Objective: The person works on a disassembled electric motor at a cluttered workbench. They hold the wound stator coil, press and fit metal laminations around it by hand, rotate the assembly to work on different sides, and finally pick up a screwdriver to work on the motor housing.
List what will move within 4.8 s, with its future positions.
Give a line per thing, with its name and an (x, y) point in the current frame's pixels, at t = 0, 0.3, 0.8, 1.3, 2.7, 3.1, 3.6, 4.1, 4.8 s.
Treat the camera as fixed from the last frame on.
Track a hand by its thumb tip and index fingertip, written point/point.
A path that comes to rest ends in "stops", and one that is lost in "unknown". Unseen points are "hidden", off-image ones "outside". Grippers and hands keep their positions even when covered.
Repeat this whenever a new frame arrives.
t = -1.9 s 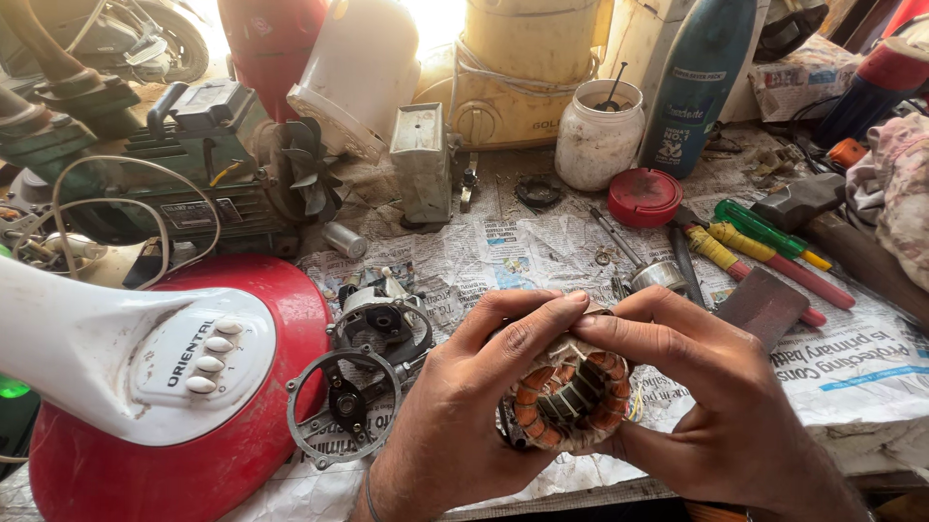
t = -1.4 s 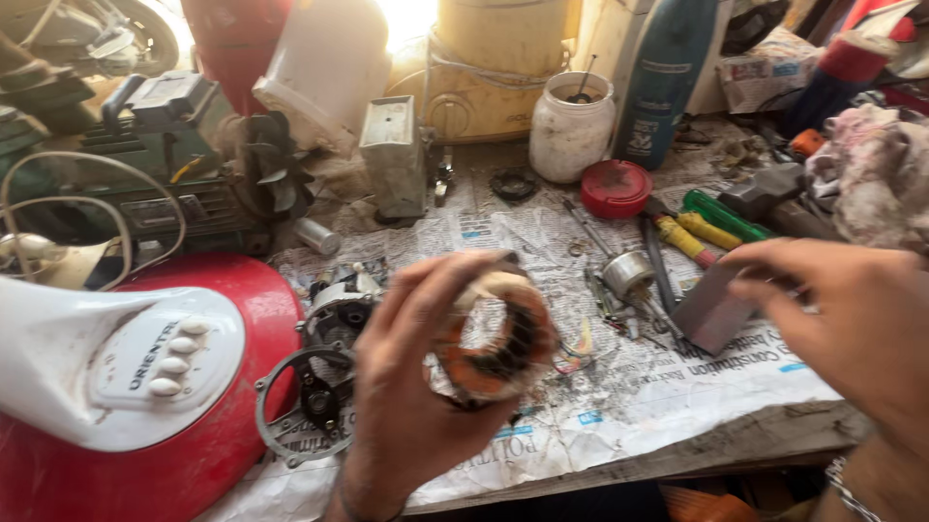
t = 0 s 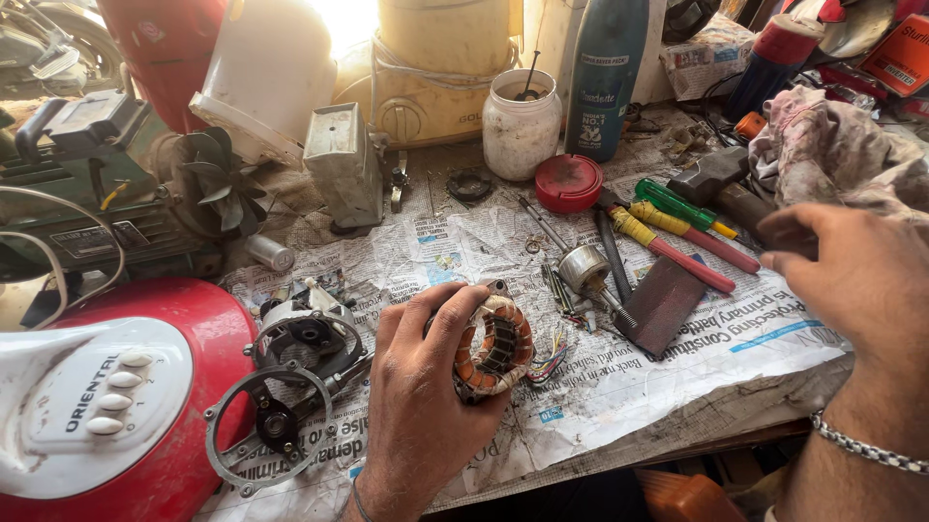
copper-wound motor stator: (491, 345) (483, 344) (460, 331) (480, 339) (481, 328) (455, 328) (479, 330) (467, 334) (472, 346)
dark brown sandpaper piece: (660, 306) (651, 310) (713, 279) (677, 260) (504, 359) (546, 330) (499, 338) (505, 329) (485, 396)
left hand: (506, 388)/(483, 290) (500, 374)/(465, 283) (487, 361)/(436, 274) (492, 365)/(468, 287) (502, 358)/(475, 285) (506, 343)/(417, 285) (508, 358)/(451, 295) (465, 383)/(450, 279) (474, 383)/(460, 295)
right hand: (768, 265)/(774, 239) (690, 312)/(649, 269) (751, 283)/(738, 261) (707, 254)/(692, 173) (633, 348)/(625, 304) (558, 346)/(565, 309) (517, 340)/(542, 271) (560, 324)/(580, 257) (543, 413)/(527, 369)

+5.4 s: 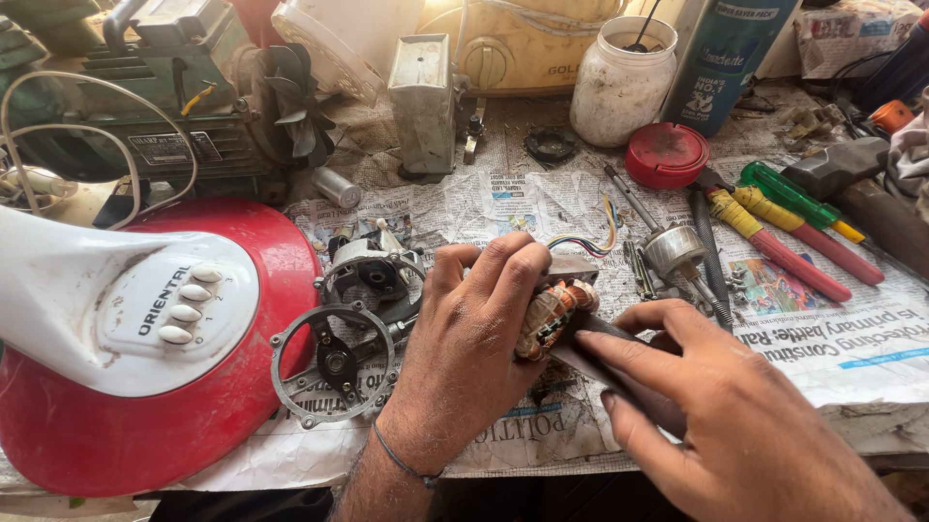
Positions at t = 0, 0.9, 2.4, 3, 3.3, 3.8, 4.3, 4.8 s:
dark brown sandpaper piece: (621, 373) (607, 390) stops
left hand: (548, 349)/(544, 252) (554, 367)/(548, 264) (548, 365)/(556, 272) (541, 363)/(551, 273) (545, 364)/(553, 270) (545, 368)/(556, 275) stops
right hand: (614, 405)/(592, 341) (580, 366)/(567, 336) (573, 366)/(565, 344) (566, 360)/(558, 340) (572, 368)/(567, 347) stops

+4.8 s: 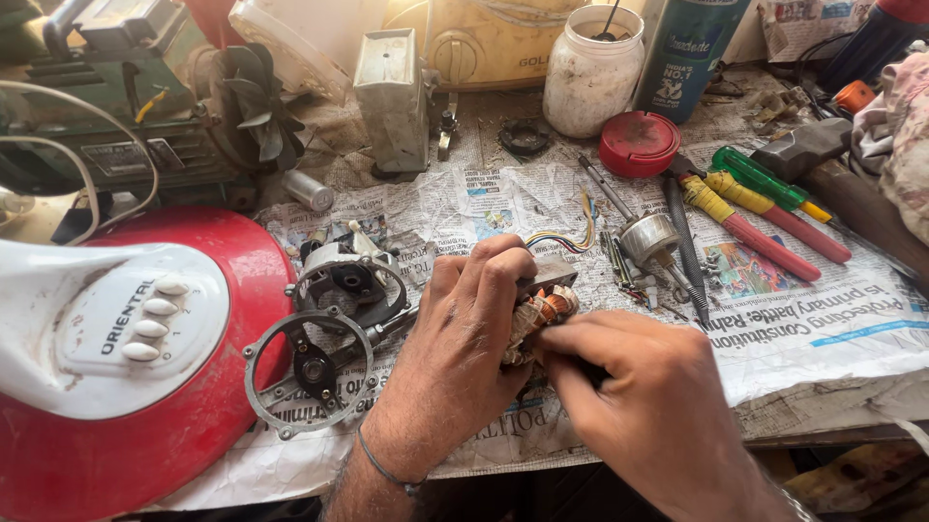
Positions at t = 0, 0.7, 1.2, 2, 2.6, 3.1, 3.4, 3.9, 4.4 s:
dark brown sandpaper piece: (589, 371) (586, 369) (583, 364) (593, 370) (558, 339) (565, 341) (567, 350) (573, 378) (593, 369)
right hand: (555, 357)/(546, 335) (556, 357)/(547, 337) (556, 354)/(547, 335) (555, 353)/(542, 330) (550, 387)/(543, 348) (551, 383)/(547, 343) (552, 387)/(551, 343) (544, 361)/(536, 330) (556, 357)/(554, 335)

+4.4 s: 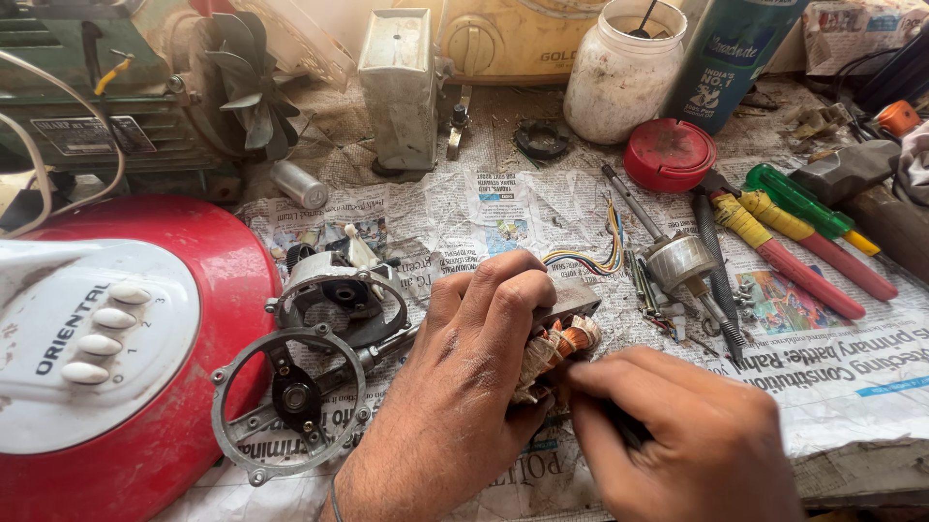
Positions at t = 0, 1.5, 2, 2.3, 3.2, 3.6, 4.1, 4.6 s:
dark brown sandpaper piece: (621, 421) (625, 403) (610, 411) (616, 412) (621, 407) (614, 404) (615, 405) (604, 404)
left hand: (539, 409)/(547, 291) (543, 415)/(539, 294) (535, 415)/(538, 297) (538, 412)/(534, 297) (540, 412)/(536, 300) stops

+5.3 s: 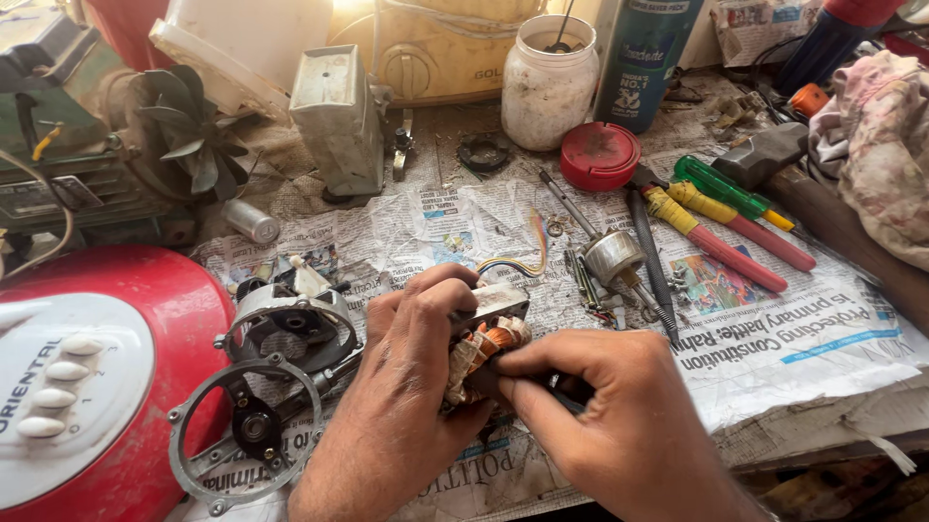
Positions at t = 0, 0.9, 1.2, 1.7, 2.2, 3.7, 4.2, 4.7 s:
dark brown sandpaper piece: (559, 387) (548, 402) (548, 397) (552, 399) (553, 400) (560, 409) (550, 409) (565, 416)
left hand: (492, 412)/(466, 296) (488, 413)/(465, 297) (488, 414)/(465, 301) (485, 413)/(472, 301) (489, 410)/(470, 301) (499, 410)/(467, 299) (493, 411)/(474, 305) (500, 419)/(481, 313)
right hand: (511, 388)/(502, 367) (512, 399)/(503, 376) (501, 388)/(499, 371) (504, 395)/(499, 372) (506, 396)/(498, 373) (543, 418)/(533, 386) (516, 405)/(510, 379) (525, 412)/(513, 386)

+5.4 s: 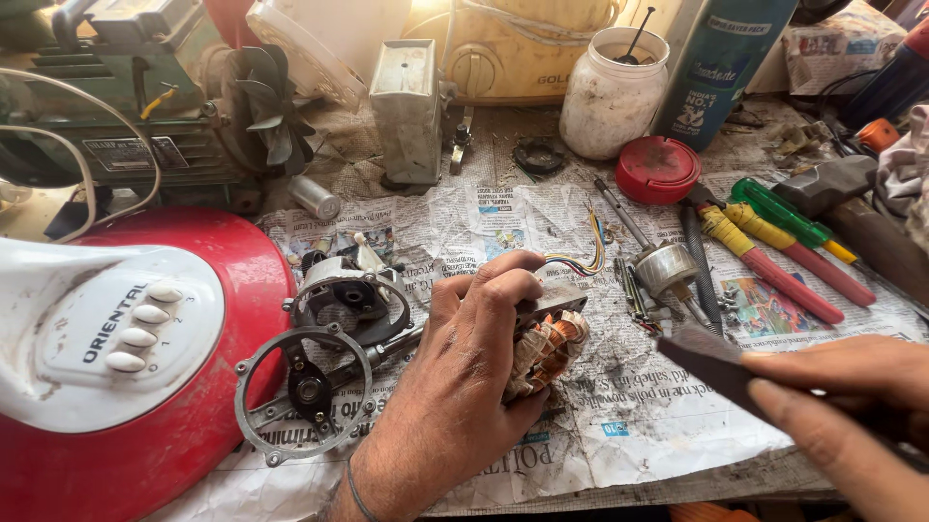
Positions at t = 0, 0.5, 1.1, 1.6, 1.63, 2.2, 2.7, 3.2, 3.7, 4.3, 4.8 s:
copper-wound motor stator: (546, 341) (547, 333) (558, 334) (561, 353) (559, 350) (542, 350) stops
dark brown sandpaper piece: (740, 377) (658, 402) (715, 390) (730, 396) (730, 415) (616, 421) (621, 413) (621, 427) (626, 420) (617, 412) (702, 372)
left hand: (542, 404)/(537, 290) (544, 401)/(546, 289) (548, 396)/(580, 266) (547, 411)/(594, 303) (547, 410)/(593, 301) (538, 406)/(566, 302) (543, 408)/(567, 302) (545, 406)/(572, 309) (543, 409)/(572, 311) (548, 401)/(568, 303) (539, 406)/(557, 301)
right hand: (767, 408)/(757, 371) (636, 411)/(623, 375) (693, 385)/(674, 359) (730, 407)/(708, 368) (723, 414)/(701, 378) (583, 402)/(571, 367) (587, 397)/(574, 371) (586, 410)/(571, 379) (590, 406)/(573, 378) (582, 397)/(569, 365) (692, 391)/(671, 345)

